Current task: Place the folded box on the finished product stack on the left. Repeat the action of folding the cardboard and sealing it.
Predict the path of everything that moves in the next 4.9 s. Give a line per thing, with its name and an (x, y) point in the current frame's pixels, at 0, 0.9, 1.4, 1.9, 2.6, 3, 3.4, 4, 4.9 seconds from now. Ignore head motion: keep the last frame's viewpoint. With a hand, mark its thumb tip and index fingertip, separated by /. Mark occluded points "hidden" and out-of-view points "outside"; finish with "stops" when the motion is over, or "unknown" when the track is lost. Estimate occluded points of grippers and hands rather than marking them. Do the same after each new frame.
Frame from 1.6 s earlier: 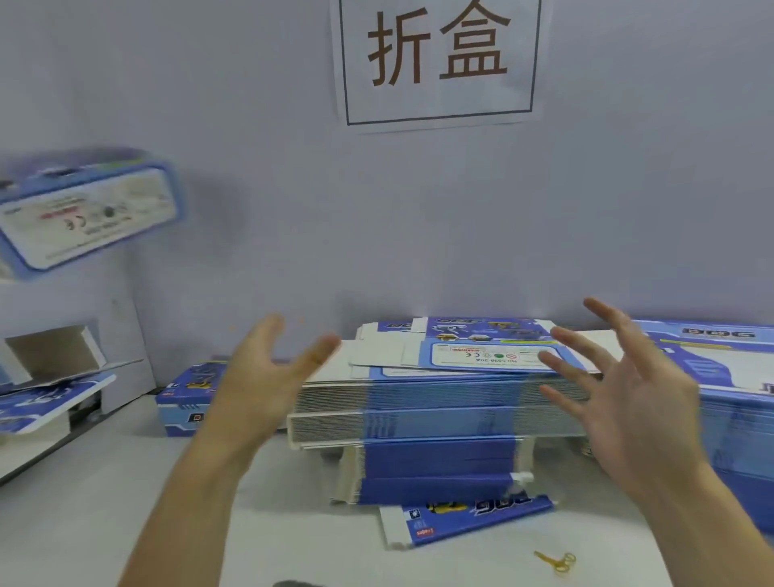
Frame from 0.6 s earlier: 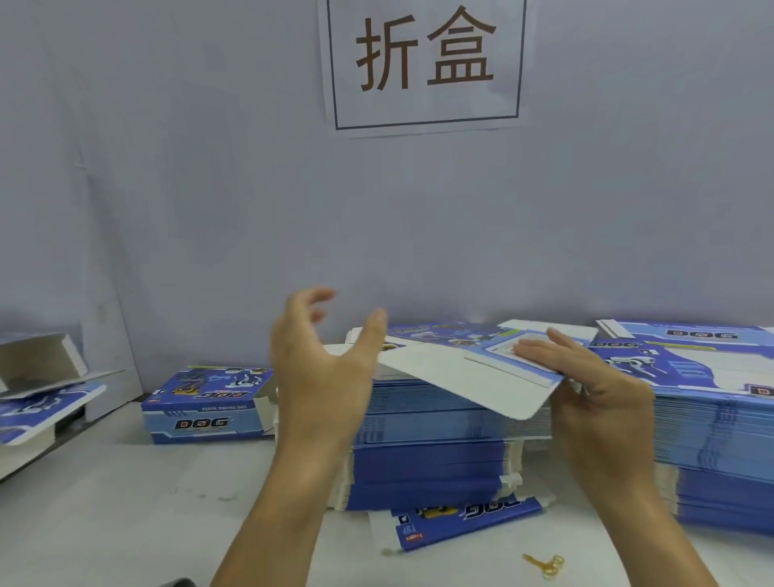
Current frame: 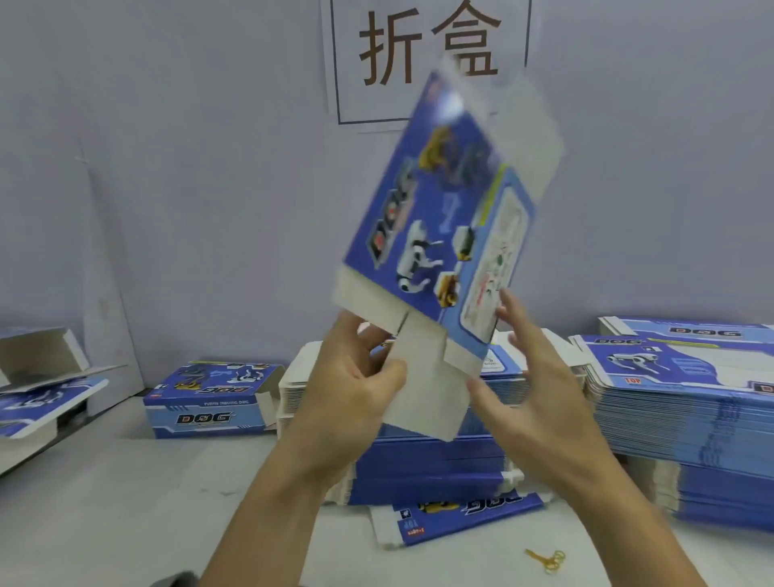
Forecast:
blue toy dog cardboard box: (445, 224) (536, 261) (495, 255) (379, 307) (461, 336) (460, 346) (473, 351) (430, 410) (451, 429)
left hand: (406, 353)/(412, 298) (433, 359)/(465, 256) (511, 321)/(485, 284) (363, 309)/(355, 301) (450, 347)/(430, 301) (376, 305)/(424, 308) (414, 317)/(420, 275) (389, 282)/(367, 242) (418, 307)/(416, 289)
right hand: (466, 374)/(495, 286) (519, 352)/(565, 259) (467, 352)/(492, 267) (482, 369)/(490, 281) (550, 312)/(508, 287) (541, 297)/(485, 279) (589, 299)/(566, 252) (466, 342)/(520, 261) (539, 315)/(484, 309)

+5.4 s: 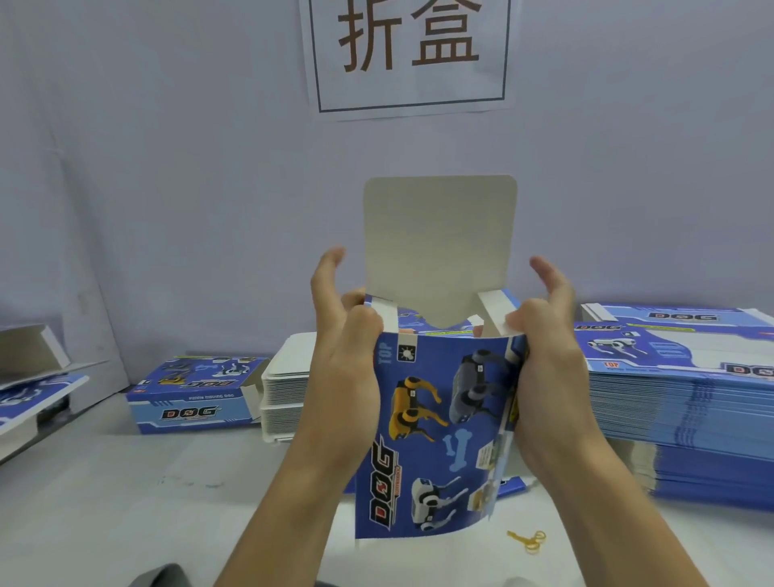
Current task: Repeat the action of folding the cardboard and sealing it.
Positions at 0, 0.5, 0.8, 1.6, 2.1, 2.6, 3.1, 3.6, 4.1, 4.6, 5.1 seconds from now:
blue toy dog cardboard box: (441, 418) (432, 406) (422, 417) (447, 431) (440, 434) (439, 429) (439, 427) (438, 424) stops
left hand: (375, 315)/(376, 257) (357, 305)/(373, 307) (326, 260)/(408, 286) (376, 291)/(366, 333) (361, 307)/(414, 314) (424, 313)/(411, 307) (419, 286)/(413, 306) (387, 272)/(425, 307) (445, 323)/(419, 308) (431, 293)/(426, 314) (423, 314)/(418, 291)
right hand: (509, 318)/(499, 254) (494, 315)/(468, 305) (493, 289)/(468, 239) (502, 280)/(488, 325) (527, 281)/(485, 308) (499, 299)/(477, 308) (489, 311)/(476, 305) (479, 312)/(480, 304) (496, 295)/(475, 302) (469, 321)/(478, 308) (493, 320)/(482, 302)

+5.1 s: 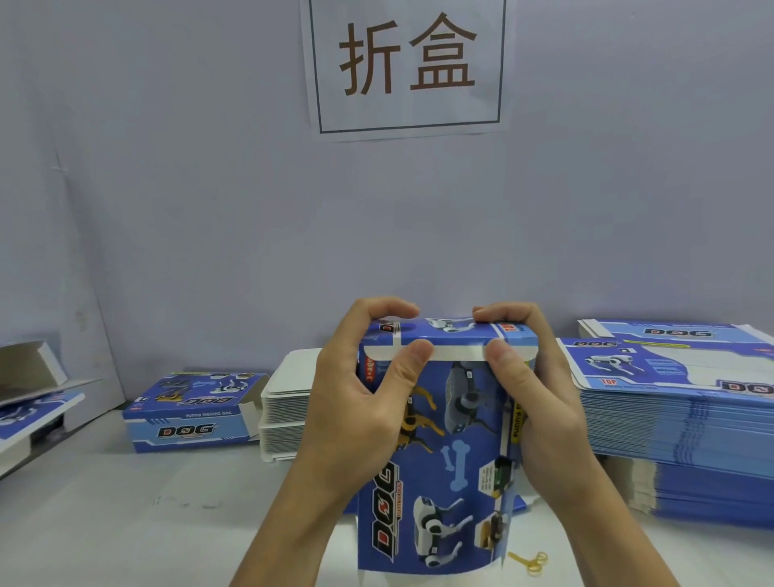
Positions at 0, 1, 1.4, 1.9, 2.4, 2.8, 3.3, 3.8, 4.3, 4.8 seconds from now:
blue toy dog cardboard box: (438, 442) (425, 444) (430, 447) (433, 448) (431, 446) (429, 446) (423, 445) (421, 443) (303, 305) (469, 282)
left hand: (424, 336)/(418, 312) (393, 316)/(399, 305) (384, 324)/(396, 324) (384, 317)/(408, 322) (407, 348)/(415, 329) (419, 323)/(418, 337) (384, 323)/(411, 328) (426, 333)/(424, 340) (204, 292)/(186, 297) (396, 330)/(348, 303)
right hand: (493, 341)/(481, 323) (488, 318)/(475, 316) (482, 334)/(468, 326) (499, 344)/(481, 329) (499, 346)/(480, 334) (510, 327)/(467, 339) (493, 341)/(464, 342) (497, 327)/(468, 325) (399, 365)/(386, 418) (514, 291)/(520, 283)

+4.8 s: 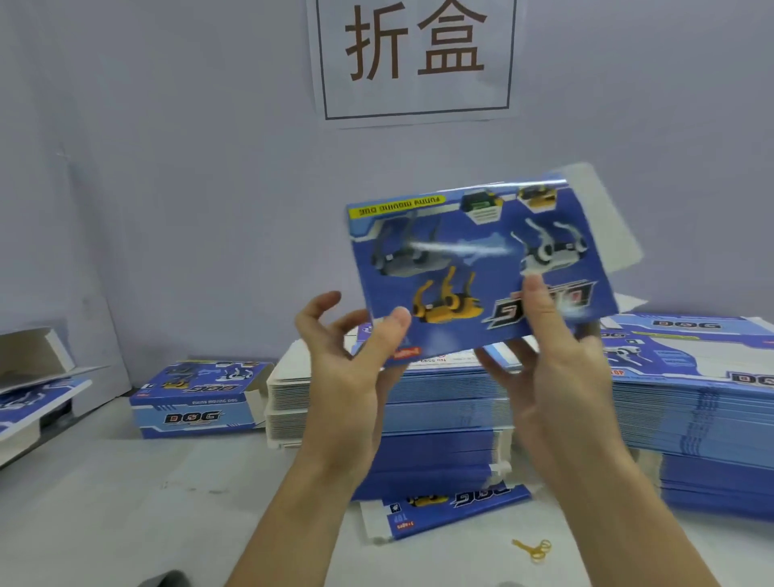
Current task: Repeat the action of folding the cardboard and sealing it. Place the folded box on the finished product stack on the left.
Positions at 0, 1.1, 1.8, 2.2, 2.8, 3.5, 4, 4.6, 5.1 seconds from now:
blue toy dog cardboard box: (478, 269) (447, 426) (432, 437) (435, 437) (433, 434) (475, 384) outside hidden hidden
blue toy dog cardboard box: hidden hidden hidden hidden hidden hidden (413, 342) (432, 346) (431, 351)
left hand: (403, 317)/(354, 290) (379, 292)/(404, 322) (360, 319)/(367, 338) (443, 351)/(426, 331) (426, 336)/(428, 332) (450, 424)/(415, 305) (305, 313)/(276, 298) (391, 414)/(385, 383) (419, 396)/(397, 386)
right hand: (524, 278)/(529, 271) (520, 284)/(465, 316) (495, 317)/(475, 339) (491, 331)/(465, 330) (487, 337)/(463, 327) (585, 293)/(532, 286) (569, 309)/(521, 295) (470, 380)/(455, 391) (446, 389)/(439, 388)

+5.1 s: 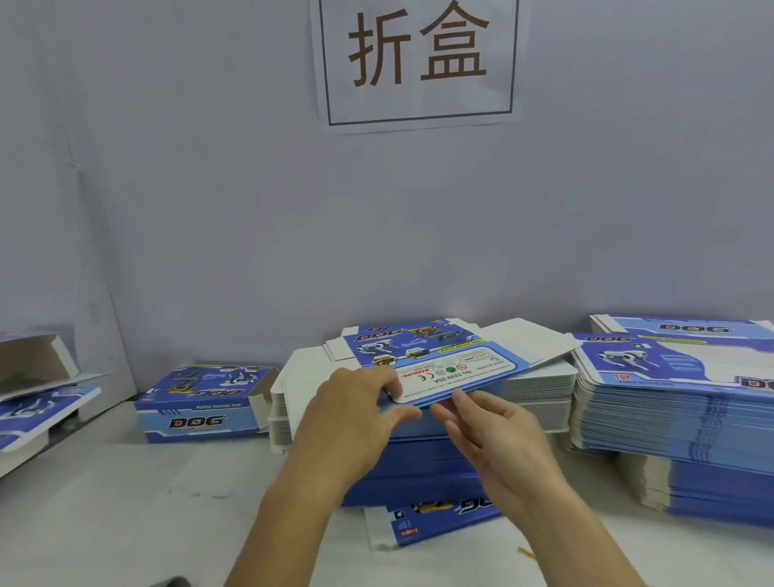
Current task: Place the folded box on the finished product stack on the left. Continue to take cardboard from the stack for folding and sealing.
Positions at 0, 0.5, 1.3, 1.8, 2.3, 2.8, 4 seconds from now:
blue toy dog cardboard box: (435, 356) (444, 334) (569, 219) (475, 292) (420, 285) (402, 251) (405, 239)
left hand: (423, 401)/(401, 390) (401, 360)/(403, 366) (490, 344)/(514, 319) (424, 388)/(441, 279) (403, 332)/(388, 269) (399, 358)/(327, 246) (397, 298)/(360, 242)
right hand: (450, 394)/(443, 393) (452, 395)/(451, 394) (539, 290)/(486, 278) (476, 337)/(471, 312) (432, 391)/(425, 325) (468, 374)/(456, 248) (454, 412)/(444, 283)

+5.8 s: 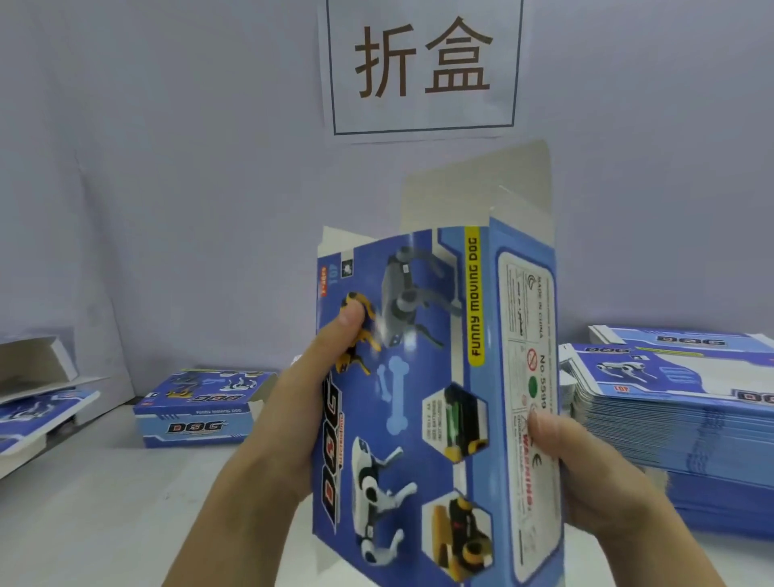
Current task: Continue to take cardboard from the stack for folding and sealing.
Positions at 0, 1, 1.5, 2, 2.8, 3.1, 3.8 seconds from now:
blue toy dog cardboard box: (435, 405) (445, 429) (456, 452) (450, 443) (448, 437) (449, 440) (451, 444)
left hand: (362, 344)/(400, 325) (409, 321)/(376, 286) (392, 331)/(417, 330) (370, 319)/(386, 327) (440, 333)/(416, 318) (437, 312)/(412, 323) (416, 323)/(414, 316)
right hand: (578, 518)/(431, 471) (441, 366)/(499, 277) (527, 339)/(503, 334) (525, 329)/(491, 334) (500, 324)/(494, 312) (506, 333)/(491, 326) (492, 330)/(485, 323)

